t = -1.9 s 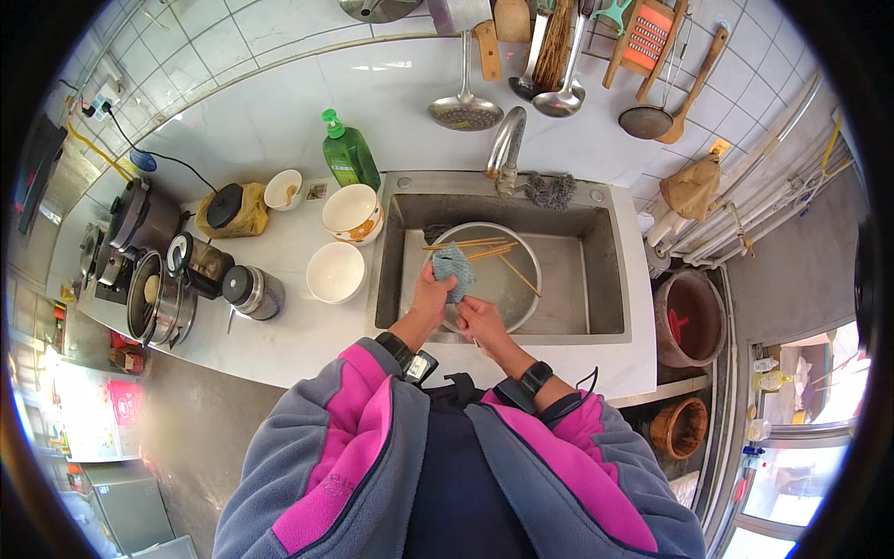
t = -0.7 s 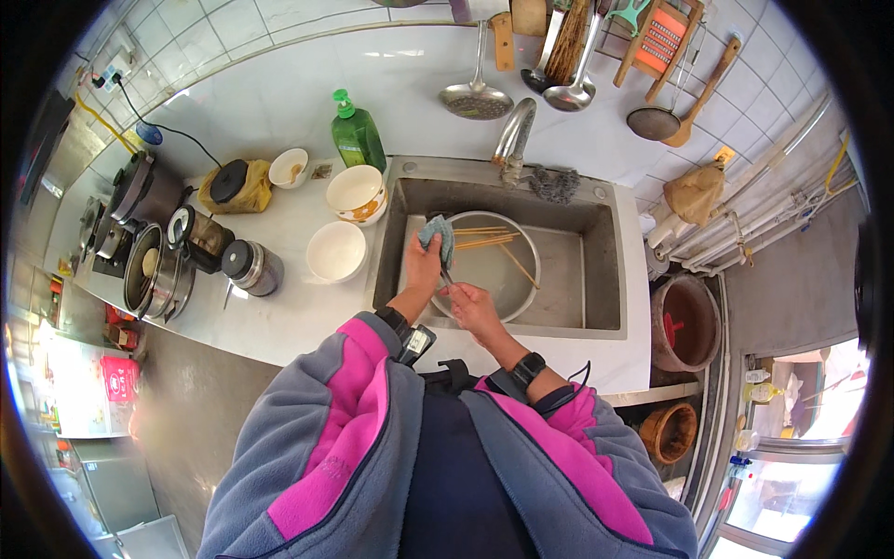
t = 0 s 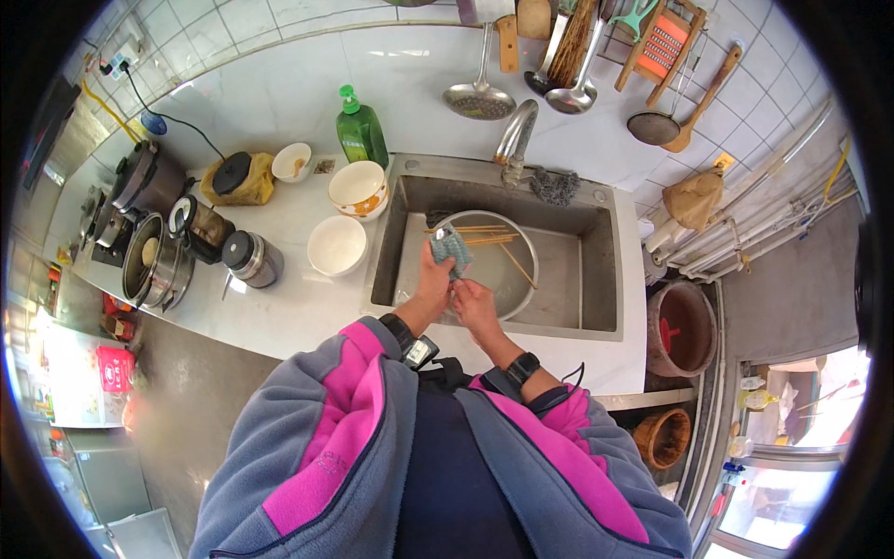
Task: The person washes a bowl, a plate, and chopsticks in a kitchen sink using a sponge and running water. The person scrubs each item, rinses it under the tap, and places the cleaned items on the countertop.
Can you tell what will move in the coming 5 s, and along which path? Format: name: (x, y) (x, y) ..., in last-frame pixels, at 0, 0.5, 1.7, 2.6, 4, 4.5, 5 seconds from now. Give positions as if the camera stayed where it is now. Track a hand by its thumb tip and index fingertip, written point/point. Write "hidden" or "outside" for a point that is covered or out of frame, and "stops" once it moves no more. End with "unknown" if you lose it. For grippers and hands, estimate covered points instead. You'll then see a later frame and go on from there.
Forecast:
blue-green scouring cloth: (451, 250) (429, 243) (431, 245) (458, 254) (462, 295) (454, 312) (416, 346)
metal spoon: (451, 266) (444, 274) (447, 277) (452, 279) (480, 273) (483, 284) (484, 303)
left hand: (449, 251)/(447, 242) (430, 239)/(441, 246) (430, 236)/(452, 257) (460, 254)/(466, 272) (464, 293)/(465, 311) (453, 309)/(448, 303) (436, 339)/(431, 327)
right hand: (456, 280)/(445, 288) (447, 281)/(435, 288) (448, 283)/(442, 294) (479, 258)/(471, 261) (495, 251)/(486, 257) (489, 271)/(493, 269) (484, 295)/(496, 284)

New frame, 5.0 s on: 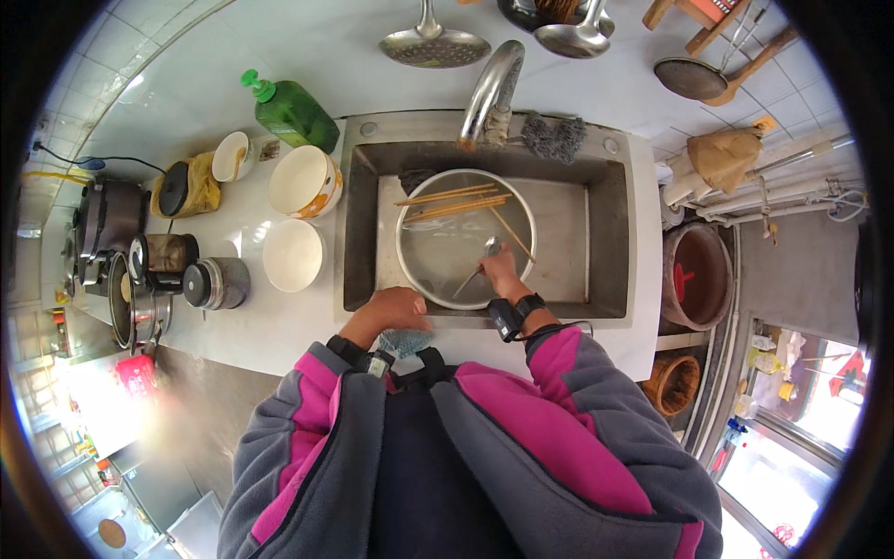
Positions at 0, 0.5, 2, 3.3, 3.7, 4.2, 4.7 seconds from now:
blue-green scouring cloth: (404, 341) (408, 345) (413, 288) (475, 214) (518, 281) (438, 231) (494, 256)
white floral plate: hidden hidden (488, 245) (478, 250) (486, 244) (476, 249) (458, 255)
left hand: (424, 332)/(418, 315) (412, 336)/(406, 321) (397, 272)/(405, 268) (498, 257)/(497, 211) (506, 332)/(532, 297) (453, 279)/(457, 233) (497, 311)/(510, 269)
right hand: (477, 258)/(490, 242) (490, 262)/(494, 255) (510, 257)/(516, 222) (535, 257)/(526, 240) (550, 254)/(530, 237) (541, 248)/(521, 228) (520, 252)/(498, 239)

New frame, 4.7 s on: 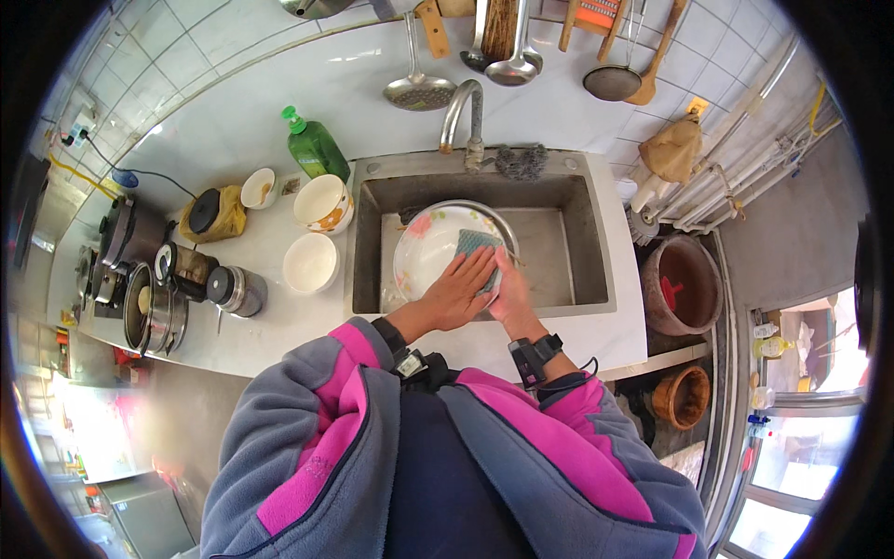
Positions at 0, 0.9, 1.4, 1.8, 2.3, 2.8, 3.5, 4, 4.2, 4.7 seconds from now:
blue-green scouring cloth: (478, 249) (400, 328) (412, 331) (404, 342) (407, 313) (375, 344) (404, 365) (390, 359) (414, 360) (388, 334)
white floral plate: (450, 259) (410, 335) (421, 338) (416, 339) (411, 340) (408, 341) (408, 341) (410, 339) (420, 331) (424, 331)
left hand: (486, 298)/(492, 259) (420, 363)/(415, 330) (425, 368)/(426, 336) (415, 379)/(416, 349) (416, 340)/(420, 313) (382, 376)/(385, 353) (395, 397)/(413, 377) (390, 387)/(400, 372) (417, 385)/(426, 368) (379, 356)/(392, 347)
right hand: (501, 248)/(482, 245) (436, 306)/(428, 307) (457, 328)/(462, 305) (436, 364)/(438, 330) (432, 367)/(432, 331) (431, 358)/(429, 328) (438, 347)/(424, 324) (436, 355)/(419, 335) (441, 359)/(423, 337) (447, 357)/(426, 337)

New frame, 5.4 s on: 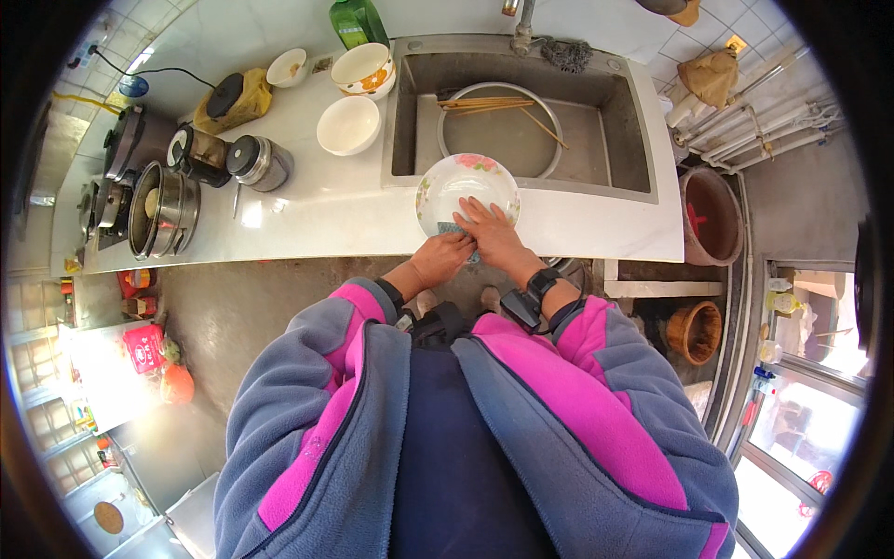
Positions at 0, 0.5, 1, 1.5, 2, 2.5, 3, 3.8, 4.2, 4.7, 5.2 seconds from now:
blue-green scouring cloth: (454, 233) (428, 213) (452, 232) (438, 206) (448, 229) (437, 207) (450, 230) (436, 206) (451, 228) (434, 202) (460, 230)
left hand: (460, 261)/(473, 244) (416, 234)/(434, 224) (455, 257)/(466, 245) (424, 229)/(440, 220) (451, 255)/(458, 244) (426, 230)/(441, 222) (451, 254)/(458, 242) (430, 232)/(440, 221) (463, 260)/(472, 242) (424, 224)/(439, 215) (466, 260)/(477, 242)

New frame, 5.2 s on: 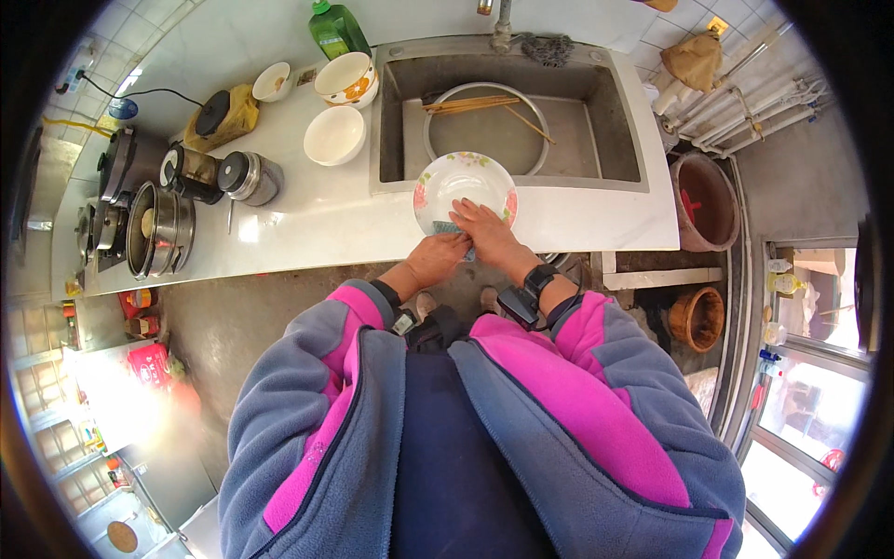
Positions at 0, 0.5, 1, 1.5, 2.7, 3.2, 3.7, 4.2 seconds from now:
blue-green scouring cloth: (451, 232) (427, 204) (450, 230) (430, 206) (448, 224) (438, 209) (449, 230) (434, 211)
left hand: (459, 261)/(469, 243) (417, 228)/(430, 218) (455, 259)/(465, 243) (424, 231)/(434, 222) (449, 251)/(457, 237) (428, 230)/(443, 220) (454, 256)/(458, 242) (425, 234)/(440, 222)

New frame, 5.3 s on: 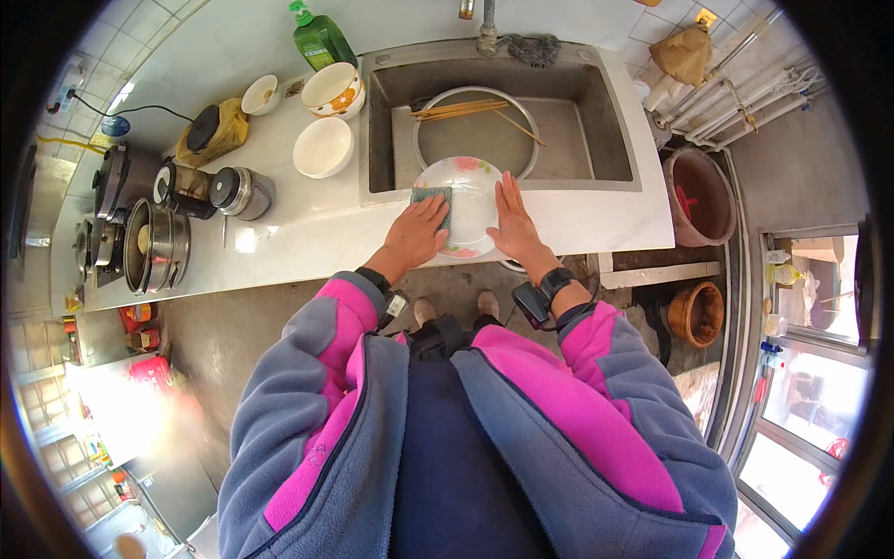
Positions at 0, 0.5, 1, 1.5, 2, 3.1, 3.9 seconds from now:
blue-green scouring cloth: (433, 203) (468, 216) (444, 188) (480, 205) (427, 185) (472, 249) (448, 206)
white floral plate: (460, 207) (457, 213) (454, 214) (454, 215) (452, 215) (447, 225) (452, 180)
left hand: (444, 231)/(445, 204) (464, 251)/(480, 226) (451, 222)/(459, 192) (479, 245)/(496, 215) (422, 223)/(434, 193) (457, 277)/(484, 247) (443, 216)/(456, 196)
right hand: (490, 229)/(499, 182) (490, 233)/(499, 183) (491, 232)/(509, 182) (497, 224)/(508, 183) (496, 229)/(506, 186) (491, 225)/(494, 188) (506, 173)/(504, 162)

